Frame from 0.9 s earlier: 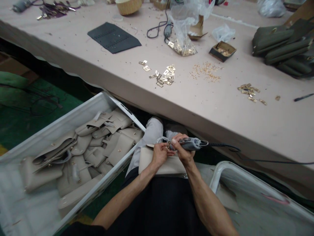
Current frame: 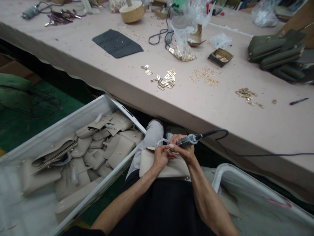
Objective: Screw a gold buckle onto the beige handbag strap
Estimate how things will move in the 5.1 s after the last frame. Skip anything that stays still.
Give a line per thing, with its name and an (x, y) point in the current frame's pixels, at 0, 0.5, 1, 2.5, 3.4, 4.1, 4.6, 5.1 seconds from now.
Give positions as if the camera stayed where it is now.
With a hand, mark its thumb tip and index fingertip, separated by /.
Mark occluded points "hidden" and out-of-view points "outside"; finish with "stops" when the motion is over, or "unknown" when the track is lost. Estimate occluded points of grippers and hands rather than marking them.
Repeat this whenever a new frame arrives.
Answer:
grey electric screwdriver: (187, 140) (246, 109) (225, 103) stops
beige handbag: (167, 167) (168, 166) (170, 165) (261, 194) hidden hidden hidden hidden
beige handbag: hidden hidden hidden hidden (121, 146) (115, 147) (139, 145) (165, 162)
right hand: (170, 146)/(173, 147) (238, 99)/(240, 103) (229, 106)/(231, 108) outside (164, 152)/(163, 152) unknown

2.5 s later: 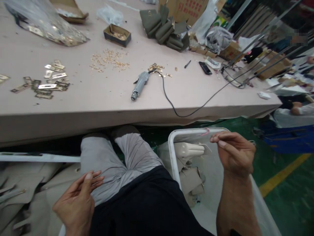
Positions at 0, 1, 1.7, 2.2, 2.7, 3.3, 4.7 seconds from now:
beige handbag: hidden (57, 203) (34, 223) (41, 209) (110, 187) (113, 186) (119, 182)
gold buckle: hidden hidden hidden hidden hidden (97, 152) (99, 143)
right hand: (222, 145)/(223, 141) (120, 164)/(120, 165) unknown

